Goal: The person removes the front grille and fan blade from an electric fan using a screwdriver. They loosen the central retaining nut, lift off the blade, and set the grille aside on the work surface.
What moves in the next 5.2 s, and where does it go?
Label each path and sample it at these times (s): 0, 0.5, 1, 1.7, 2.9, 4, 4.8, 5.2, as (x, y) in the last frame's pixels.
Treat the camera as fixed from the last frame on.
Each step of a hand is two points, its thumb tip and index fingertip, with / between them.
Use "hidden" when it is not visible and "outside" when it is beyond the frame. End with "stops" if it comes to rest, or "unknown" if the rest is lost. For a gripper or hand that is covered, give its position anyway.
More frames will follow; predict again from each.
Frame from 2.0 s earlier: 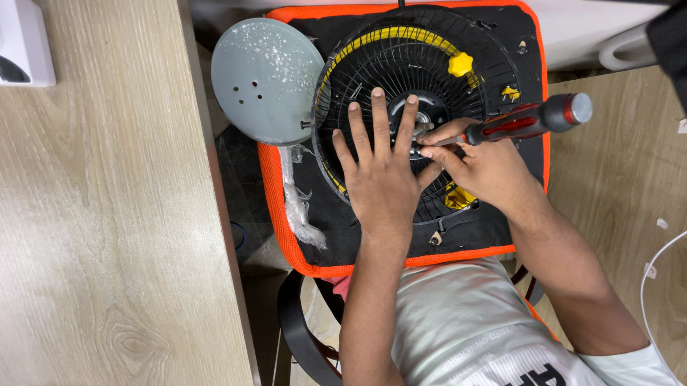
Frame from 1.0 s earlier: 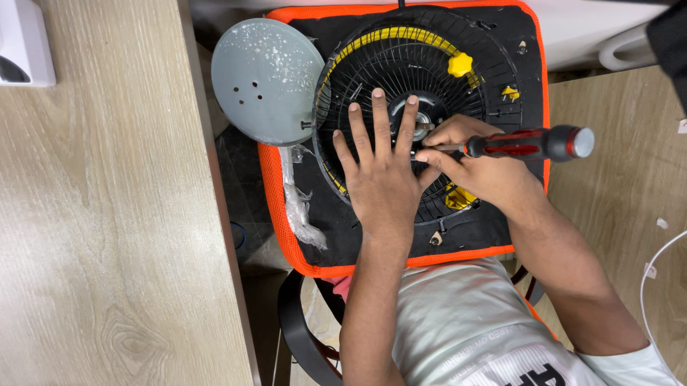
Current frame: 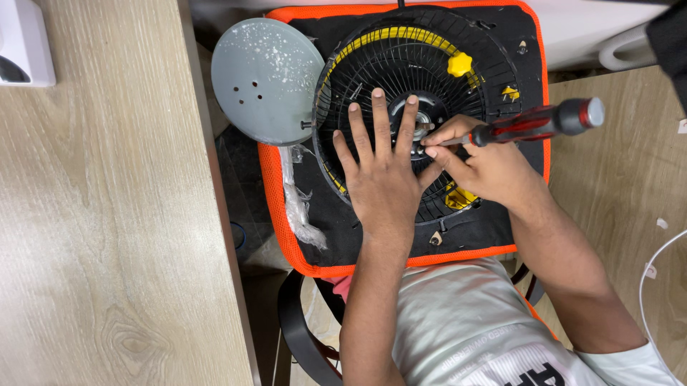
red and black screwdriver: (513, 128) (509, 164) (515, 123) (559, 90) (532, 72) (514, 48) (510, 73) (492, 74)
right hand: (429, 154)/(436, 140) (433, 161)/(436, 145) (432, 148)/(445, 137) (462, 114)/(468, 107) (444, 99)/(445, 87) (443, 83)/(441, 78) (438, 93)/(439, 89) (427, 101)/(432, 92)

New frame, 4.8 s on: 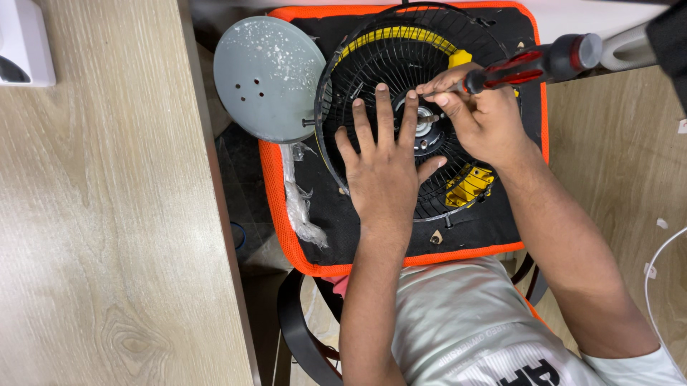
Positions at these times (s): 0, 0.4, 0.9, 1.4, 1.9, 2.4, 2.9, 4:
red and black screwdriver: (509, 73) (491, 74) (494, 81) (504, 82) (645, 78) (573, 40) (570, 43) (526, 48)
left hand: (445, 160)/(410, 91) (446, 161)/(410, 91) (446, 160)/(409, 91) (445, 160)/(410, 91) (449, 157)/(408, 89) (454, 149)/(407, 85) (310, 126)/(304, 107) (346, 158)/(346, 120)
right hand: (436, 93)/(438, 89) (426, 101)/(431, 92) (425, 102)/(434, 95) (428, 101)/(436, 94) (609, 84)/(581, 81) (545, 60)/(524, 71) (542, 67)/(527, 77) (508, 73)/(504, 81)

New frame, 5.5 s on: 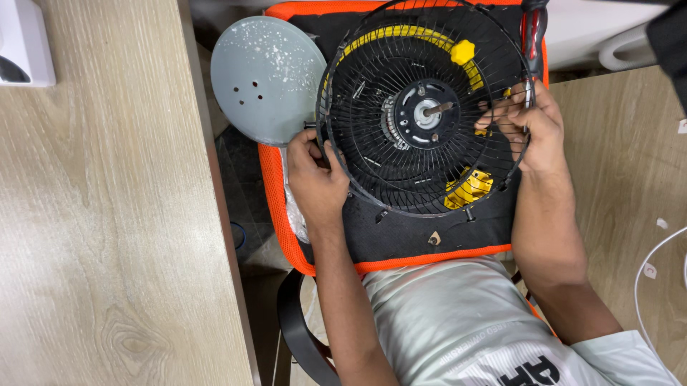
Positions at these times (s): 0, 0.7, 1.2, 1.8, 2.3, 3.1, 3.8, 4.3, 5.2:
red and black screwdriver: (531, 56) (546, 59) (556, 59) (561, 59) (562, 59) (567, 60) (585, 59) (574, 56) (540, 60)
black wire fan grille with motor: (427, 110) (432, 108) (443, 109) (448, 108) (451, 110) (460, 118) (475, 113) (467, 115) (454, 125)
black wire fan grille with open hub: (404, 122) (403, 123) (403, 123) (384, 129) (360, 137) (350, 100) (369, 126) (395, 123) (442, 118)
left hand: (329, 144)/(315, 133) (330, 146)/(318, 135) (331, 146)/(318, 138) (314, 153)/(310, 175) (302, 173)/(283, 194) (309, 166)/(301, 130) (332, 195)/(304, 170) (340, 221)/(312, 201) (438, 209)/(455, 190)
right hand: (518, 116)/(513, 97) (528, 116)/(524, 104) (534, 118)/(532, 101) (537, 116)/(535, 101) (542, 116)/(537, 97) (546, 120)/(542, 97) (560, 110)/(557, 102) (553, 112)/(554, 106) (546, 102)/(528, 98)

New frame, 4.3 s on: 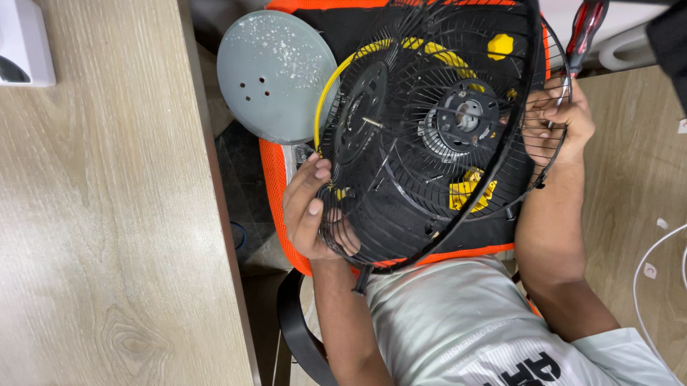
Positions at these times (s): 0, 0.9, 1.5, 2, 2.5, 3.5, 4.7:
red and black screwdriver: (576, 54) (542, 58) stops
black wire fan grille with motor: (468, 114) (455, 124) (455, 124) (453, 128) (450, 134) (448, 135) (457, 148)
black wire fan grille with open hub: (397, 120) (444, 115) (447, 117) (443, 124) (442, 131) (443, 131) (455, 149)
left hand: (341, 218)/(314, 198) (440, 207)/(457, 188) (463, 224)/(450, 194) (393, 242)/(360, 181) (329, 151)/(317, 126) (376, 172)/(377, 148) (360, 164)/(350, 144)
right hand: (555, 111)/(556, 104) (547, 101)/(530, 97) (549, 99)/(531, 99) (556, 99)/(526, 93) (555, 95)/(521, 105) (552, 98)/(519, 110) (579, 98)/(527, 114)

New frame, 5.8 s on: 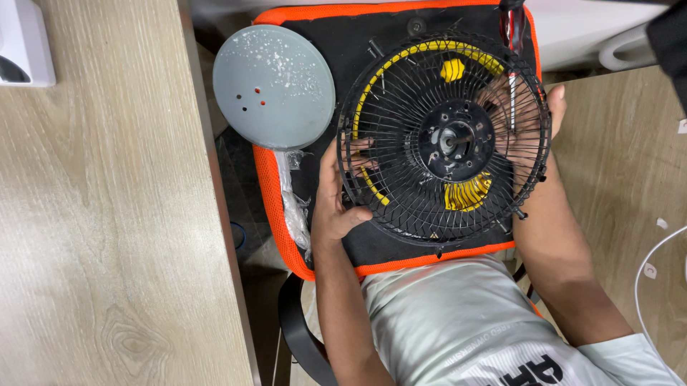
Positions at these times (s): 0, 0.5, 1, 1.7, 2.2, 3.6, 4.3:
red and black screwdriver: (512, 54) (504, 56) (506, 56) (520, 56) (524, 55) (547, 54) (507, 48)
black wire fan grille with open hub: (452, 140) (442, 135) (441, 135) (435, 143) (432, 144) (390, 212) (403, 208)
left hand: (370, 217)/(346, 135) (343, 202)/(337, 129) (337, 198)/(337, 127) (327, 180)/(335, 137) (329, 196)/(315, 137) (296, 187)/(290, 162) (318, 185)/(308, 158)
right hand: (568, 84)/(505, 81) (558, 90)/(495, 92) (558, 90)/(500, 92) (560, 100)/(506, 74) (562, 103)/(504, 73) (572, 100)/(520, 87) (556, 101)/(515, 105)

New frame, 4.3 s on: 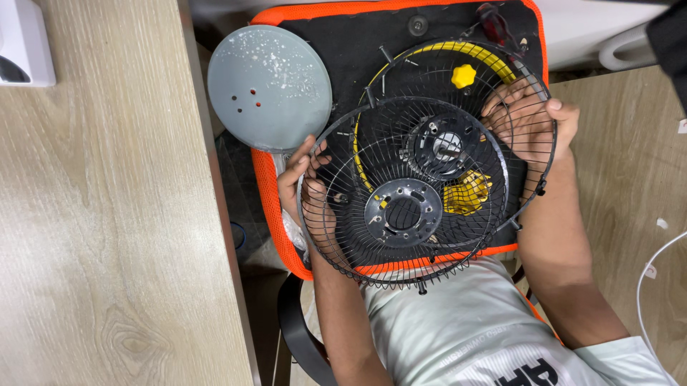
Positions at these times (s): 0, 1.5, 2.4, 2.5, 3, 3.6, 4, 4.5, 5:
red and black screwdriver: (508, 48) (503, 46) (505, 48) (504, 45) (501, 45) (518, 41) (545, 37) (547, 44) (644, 103)
black wire fan grille with motor: (449, 145) (455, 138) (455, 128) (455, 128) (452, 131) (446, 128) stops
black wire fan grille with open hub: (403, 208) (265, 158) (298, 75) (301, 78) (312, 99) stops
left hand: (318, 186)/(308, 159) (314, 167)/(332, 165) (359, 161)/(353, 179) (356, 164)/(361, 195) (364, 217)/(415, 208) (395, 227)/(394, 246) (443, 175)/(429, 124) (467, 174)/(436, 121) (463, 174)/(439, 123)
right hand: (557, 102)/(516, 106) (519, 100)/(498, 94) (525, 95)/(503, 93) (534, 85)/(502, 95) (537, 78)/(504, 89) (542, 83)/(520, 96) (565, 81)/(537, 94) (576, 97)/(542, 94) (563, 158)/(565, 148)

